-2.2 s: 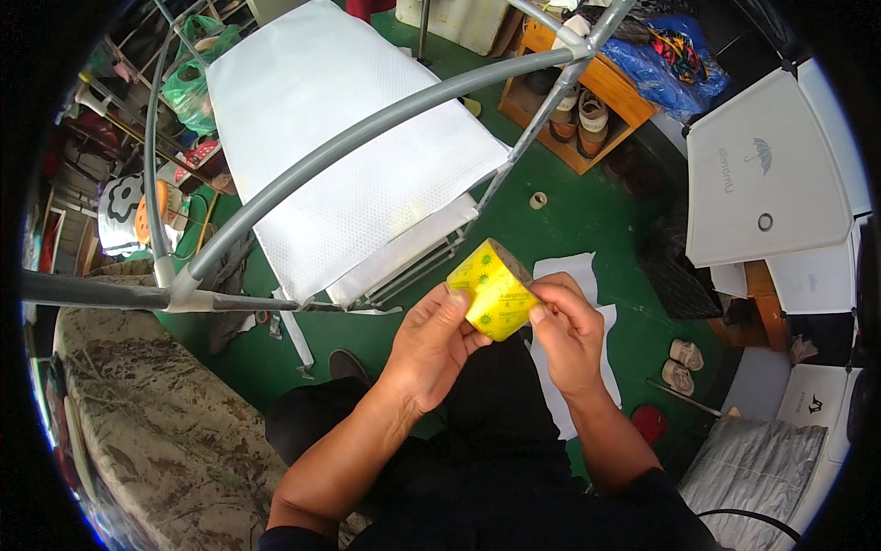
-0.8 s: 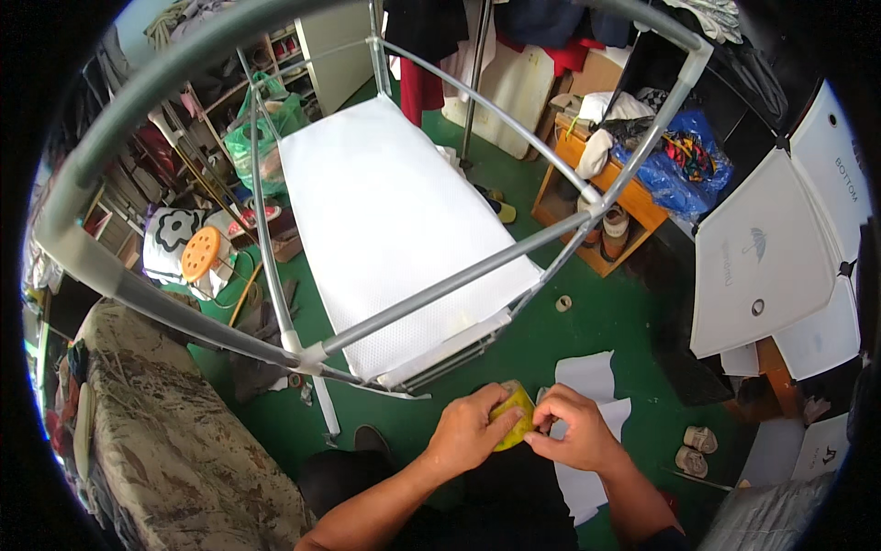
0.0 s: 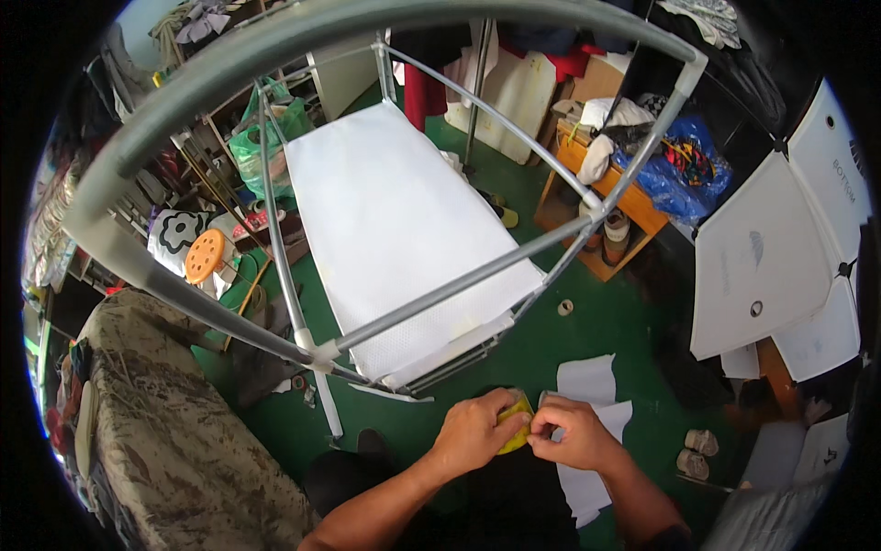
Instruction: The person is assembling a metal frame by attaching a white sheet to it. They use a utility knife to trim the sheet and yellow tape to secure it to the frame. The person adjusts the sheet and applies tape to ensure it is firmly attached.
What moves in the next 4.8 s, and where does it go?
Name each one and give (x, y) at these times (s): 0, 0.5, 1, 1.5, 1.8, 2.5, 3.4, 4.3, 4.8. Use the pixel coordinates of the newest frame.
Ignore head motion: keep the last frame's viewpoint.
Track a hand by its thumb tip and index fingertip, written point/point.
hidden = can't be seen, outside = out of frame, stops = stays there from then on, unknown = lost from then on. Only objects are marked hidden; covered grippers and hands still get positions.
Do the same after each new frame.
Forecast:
yellow tape roll: (513, 422) (513, 418) (511, 414) (515, 421) (512, 420) (516, 433) (518, 431) (504, 438) (511, 444)
left hand: (523, 418)/(511, 408) (521, 407)/(509, 401) (514, 408)/(501, 399) (522, 415)/(509, 405) (519, 411)/(506, 404) (537, 432)/(519, 420) (522, 433)/(513, 421) (495, 384)/(505, 401) (503, 385)/(511, 406)
right hand: (531, 440)/(540, 433) (536, 433)/(545, 425) (532, 431)/(542, 429) (543, 427)/(552, 425) (533, 436)/(537, 427) (552, 425)/(560, 420) (573, 408)/(581, 410) (570, 422)/(561, 396) (560, 416)/(571, 411)

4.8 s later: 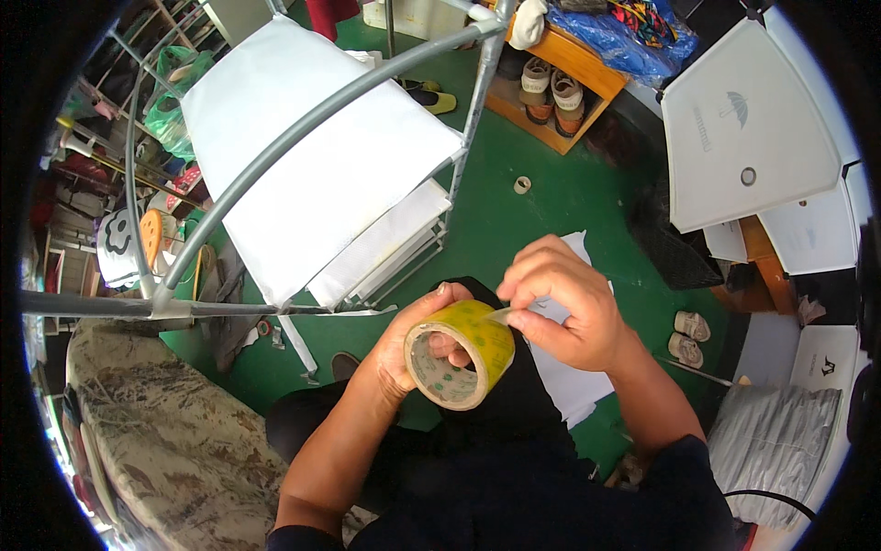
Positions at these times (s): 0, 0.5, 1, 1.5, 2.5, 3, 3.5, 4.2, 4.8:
yellow tape roll: (460, 354) (489, 322) (486, 308) (408, 372) (302, 398) (295, 497) (316, 520) (337, 352) (349, 264)
strip of clear tape: hidden hidden hidden (488, 280) (414, 281) hidden hidden hidden hidden
left hand: (443, 279)/(458, 305) (415, 271)/(447, 286) (490, 362)/(478, 335) (408, 386)/(386, 376) (296, 394)/(284, 368) outside outside (375, 380)/(370, 365) (429, 312)/(411, 284)
right hand: (511, 312)/(524, 304) (510, 315)/(524, 311) (502, 272)/(523, 274) (544, 184)/(547, 188) (569, 159)/(566, 157) (835, 312)/(813, 328) (827, 283)/(812, 307) (789, 252)/(770, 274) (760, 228)/(740, 245)

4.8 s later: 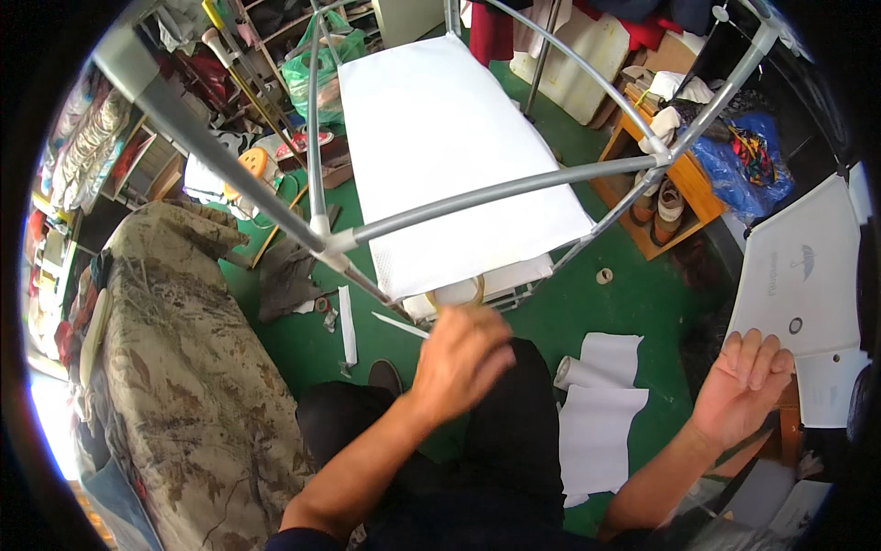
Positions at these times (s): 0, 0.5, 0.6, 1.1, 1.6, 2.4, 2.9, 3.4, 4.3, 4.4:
strip of clear tape: hidden (577, 402) (539, 379) (497, 292) (494, 289) stops
left hand: (507, 358)/(505, 329) outside/(488, 543) (430, 456)/(419, 445) (387, 319)/(391, 324) (394, 311)/(393, 324) (394, 299)/(390, 332) stops
right hand: (787, 366)/(769, 377) (705, 298)/(695, 301) (668, 279)/(664, 277) (596, 249)/(600, 247) (590, 240)/(599, 237) (583, 237)/(601, 237) stops

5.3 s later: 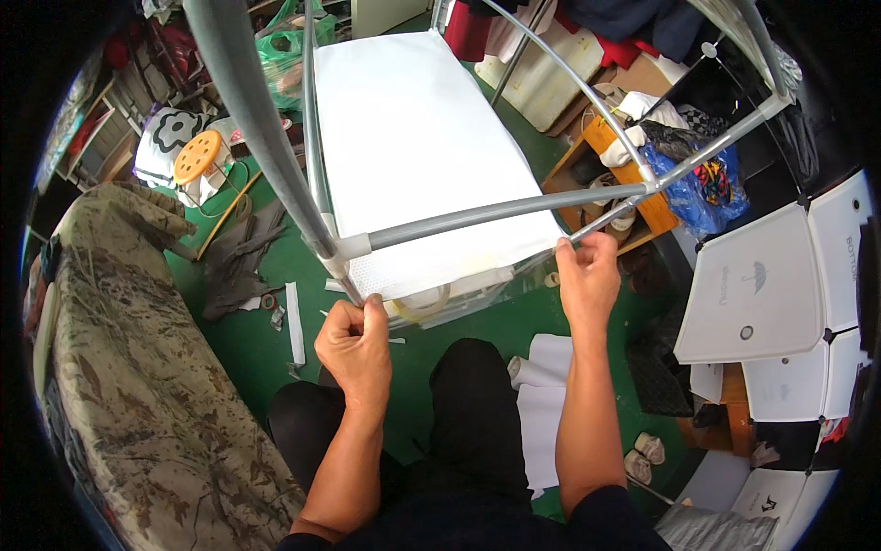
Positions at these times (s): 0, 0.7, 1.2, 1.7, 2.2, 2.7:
strip of clear tape: (472, 289) (473, 289) (470, 284) (490, 286) (474, 287) (477, 288)
left hand: (368, 297)/(367, 333) (372, 299)/(367, 334) (371, 299)/(366, 333) (370, 307)/(373, 330) (370, 318)/(367, 324) (340, 324)/(340, 321)
right hand: (563, 245)/(584, 245) (515, 286)/(535, 248) (410, 334)/(418, 289) (411, 325)/(400, 287) (400, 335)/(380, 299) (393, 334)/(379, 304)

